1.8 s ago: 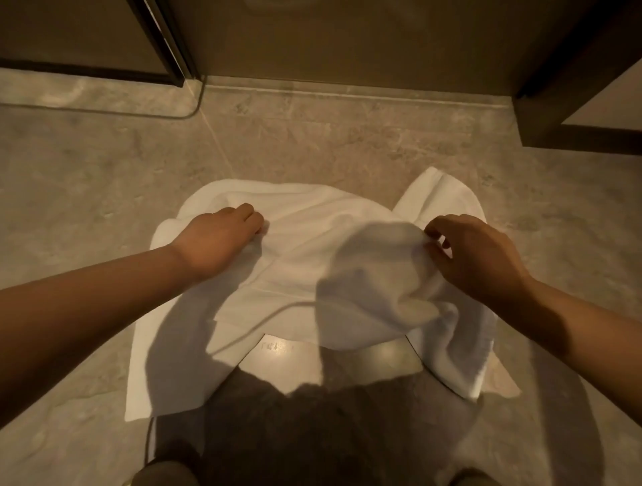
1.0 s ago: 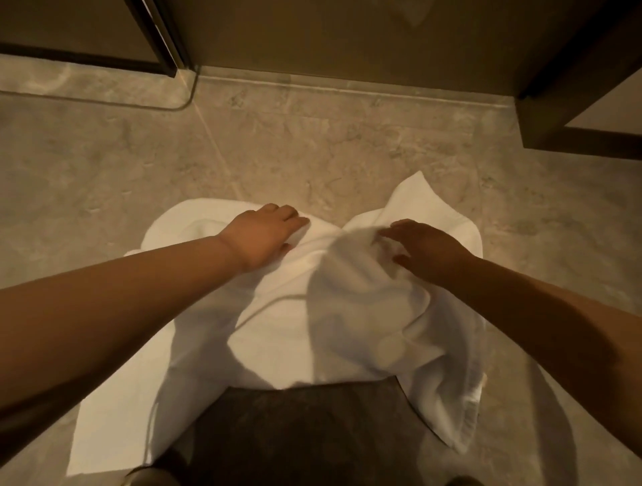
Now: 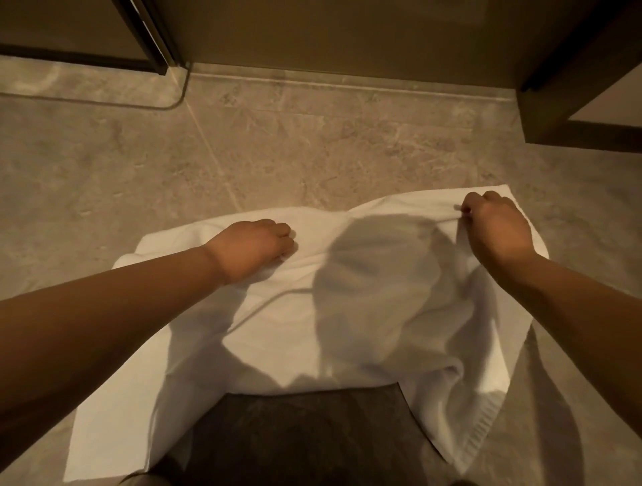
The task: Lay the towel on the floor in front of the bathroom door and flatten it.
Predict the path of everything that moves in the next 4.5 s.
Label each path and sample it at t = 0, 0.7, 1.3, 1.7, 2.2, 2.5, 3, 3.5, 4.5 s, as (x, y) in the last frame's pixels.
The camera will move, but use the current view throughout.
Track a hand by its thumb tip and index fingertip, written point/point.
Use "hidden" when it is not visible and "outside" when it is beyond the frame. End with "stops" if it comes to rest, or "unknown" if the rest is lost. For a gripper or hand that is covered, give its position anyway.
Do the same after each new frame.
white towel: (311, 306) (311, 301) (311, 296) (306, 304) (305, 319) (288, 305) (277, 294) (298, 296) (315, 285)
left hand: (281, 257)/(275, 258) (284, 256)/(291, 211) (277, 268)/(294, 206) (333, 265)/(331, 220) (329, 293)/(325, 225) (356, 343)/(373, 286) (340, 327)/(365, 264) (324, 250)/(313, 197) (353, 261)/(337, 197)
right hand: (473, 212)/(471, 208) (425, 234)/(435, 212) (423, 214)/(440, 184) (447, 280)/(479, 252) (464, 296)/(493, 254) (464, 329)/(502, 291) (483, 357)/(511, 313) (419, 232)/(446, 191) (474, 196)/(492, 176)

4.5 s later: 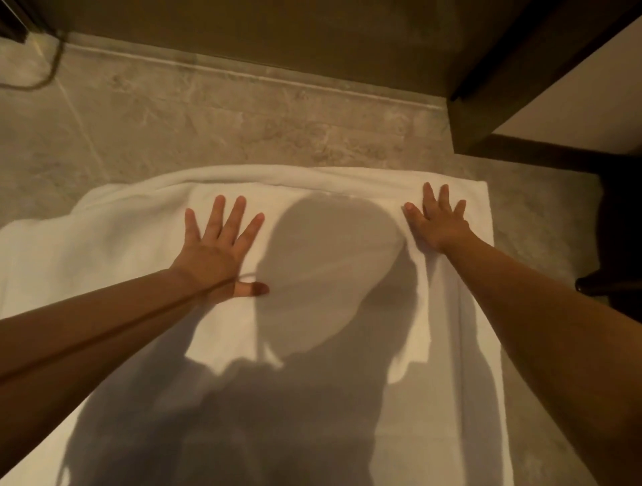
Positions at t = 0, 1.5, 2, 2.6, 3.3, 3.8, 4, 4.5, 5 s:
white towel: (231, 311) (277, 309) (276, 323) (295, 318) (274, 307) (274, 296) (269, 290) (254, 276) (248, 269)
left hand: (271, 285)/(255, 209) (55, 258)/(62, 218) (61, 314)/(87, 296) (98, 259)/(106, 242) (43, 163)/(42, 109) (137, 251)/(100, 183) (108, 237)/(87, 184) (80, 216)/(60, 172) (15, 149)/(23, 118)
right hand: (405, 208)/(423, 186) (142, 219)/(120, 183) (178, 256)/(150, 231) (179, 267)/(153, 236) (176, 274)/(169, 226) (201, 256)/(234, 198) (202, 250)/(233, 193) (186, 204)/(220, 154) (188, 205)/(221, 155)

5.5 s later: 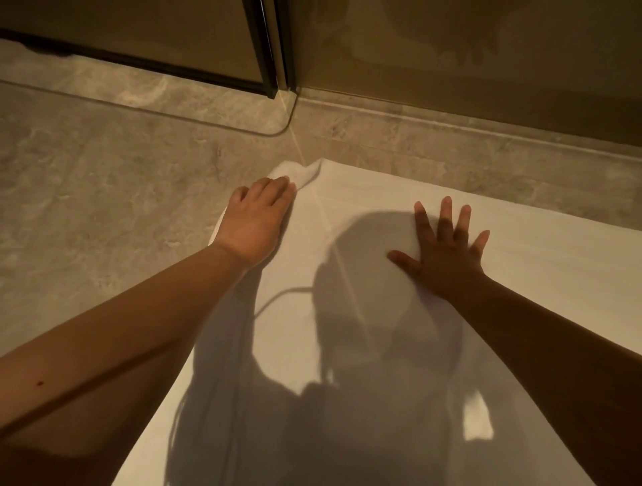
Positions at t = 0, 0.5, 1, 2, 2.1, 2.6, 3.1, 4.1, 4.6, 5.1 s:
white towel: (456, 336) (459, 339) (463, 347) (405, 334) (407, 339) (416, 338) (423, 333) (493, 352) (440, 325) (434, 318)
left hand: (274, 214)/(288, 185) (293, 203)/(275, 169) (316, 242)/(304, 195) (457, 473)/(467, 407) (452, 450)/(443, 384) (432, 406)/(411, 327) (428, 387)/(407, 316) (236, 465)/(230, 377) (460, 429)/(482, 361) (552, 475)/(576, 416)
right hand: (390, 252)/(419, 203) (390, 252)/(418, 204) (416, 280)/(441, 236) (599, 470)/outside (596, 466)/outside (601, 453)/outside (603, 442)/outside (329, 454)/(318, 367) (582, 450)/(626, 391) outside

